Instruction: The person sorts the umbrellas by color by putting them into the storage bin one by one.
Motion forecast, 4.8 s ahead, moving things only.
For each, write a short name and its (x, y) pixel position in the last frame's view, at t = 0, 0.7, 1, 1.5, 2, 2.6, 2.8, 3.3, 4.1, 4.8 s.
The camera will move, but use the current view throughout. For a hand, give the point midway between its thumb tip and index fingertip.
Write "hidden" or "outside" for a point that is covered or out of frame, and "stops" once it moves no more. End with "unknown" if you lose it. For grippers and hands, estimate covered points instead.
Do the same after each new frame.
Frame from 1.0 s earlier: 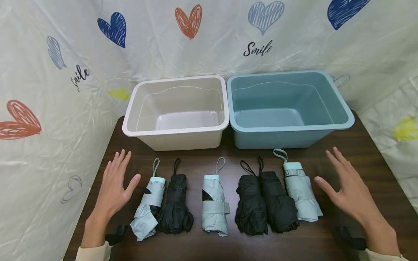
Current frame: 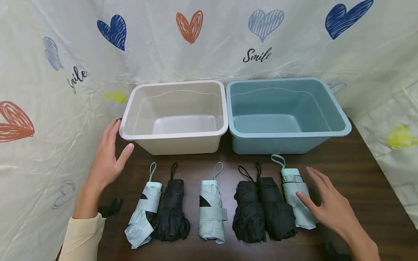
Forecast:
light blue folded umbrella: (298, 198) (298, 198) (298, 198) (297, 197) (296, 198) (301, 199) (305, 199) (318, 193) (328, 156) (318, 114)
left hand: (130, 133) (140, 118) stops
right hand: (308, 180) (305, 184) (305, 183) (301, 184) (301, 186) (306, 187) (309, 185) (322, 179) (332, 146) (320, 107)

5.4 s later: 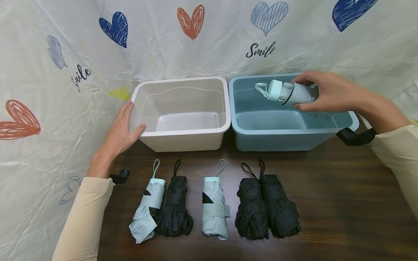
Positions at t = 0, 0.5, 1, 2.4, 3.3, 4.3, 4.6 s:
right hand: (301, 94) (292, 99) (294, 97) (292, 153) (283, 186) (281, 191) (282, 192)

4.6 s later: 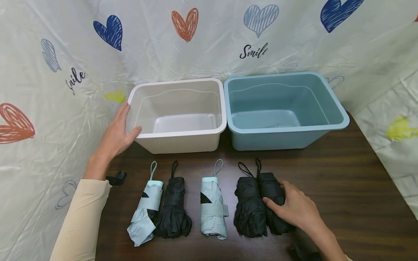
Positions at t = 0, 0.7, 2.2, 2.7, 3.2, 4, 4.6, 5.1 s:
black folded umbrella: (276, 203) (277, 203) (277, 160) (268, 127) (249, 106) (224, 92) (204, 92) (194, 99)
right hand: (278, 190) (279, 189) (280, 149) (270, 115) (250, 94) (224, 82) (203, 85) (191, 97)

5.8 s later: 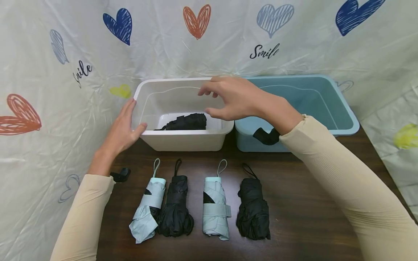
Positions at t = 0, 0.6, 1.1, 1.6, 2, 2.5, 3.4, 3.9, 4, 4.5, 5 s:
right hand: (209, 104) (229, 119) (244, 134) (254, 146) (262, 158) (265, 171) (260, 189) (259, 192) stops

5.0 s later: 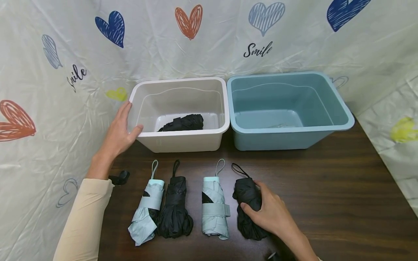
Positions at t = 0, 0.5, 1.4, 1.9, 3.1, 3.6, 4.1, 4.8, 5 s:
black folded umbrella: (250, 208) (252, 202) (249, 173) (240, 144) (211, 98) (195, 103) (189, 114) (199, 128) (199, 128)
right hand: (254, 192) (255, 187) (250, 158) (239, 130) (208, 90) (192, 99) (185, 111) (221, 103) (229, 105)

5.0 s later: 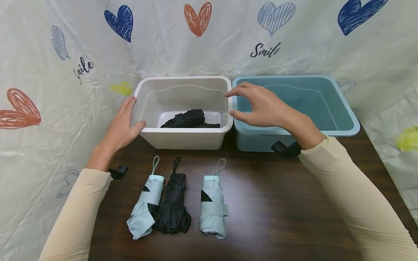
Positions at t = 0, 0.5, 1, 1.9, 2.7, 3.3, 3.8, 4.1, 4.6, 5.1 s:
left hand: (145, 109) (145, 108) (145, 109) (142, 106) (126, 128) (142, 168) (156, 188) (155, 191) (156, 195) (157, 196)
right hand: (234, 105) (254, 111) (285, 109) (339, 107) (347, 108) stops

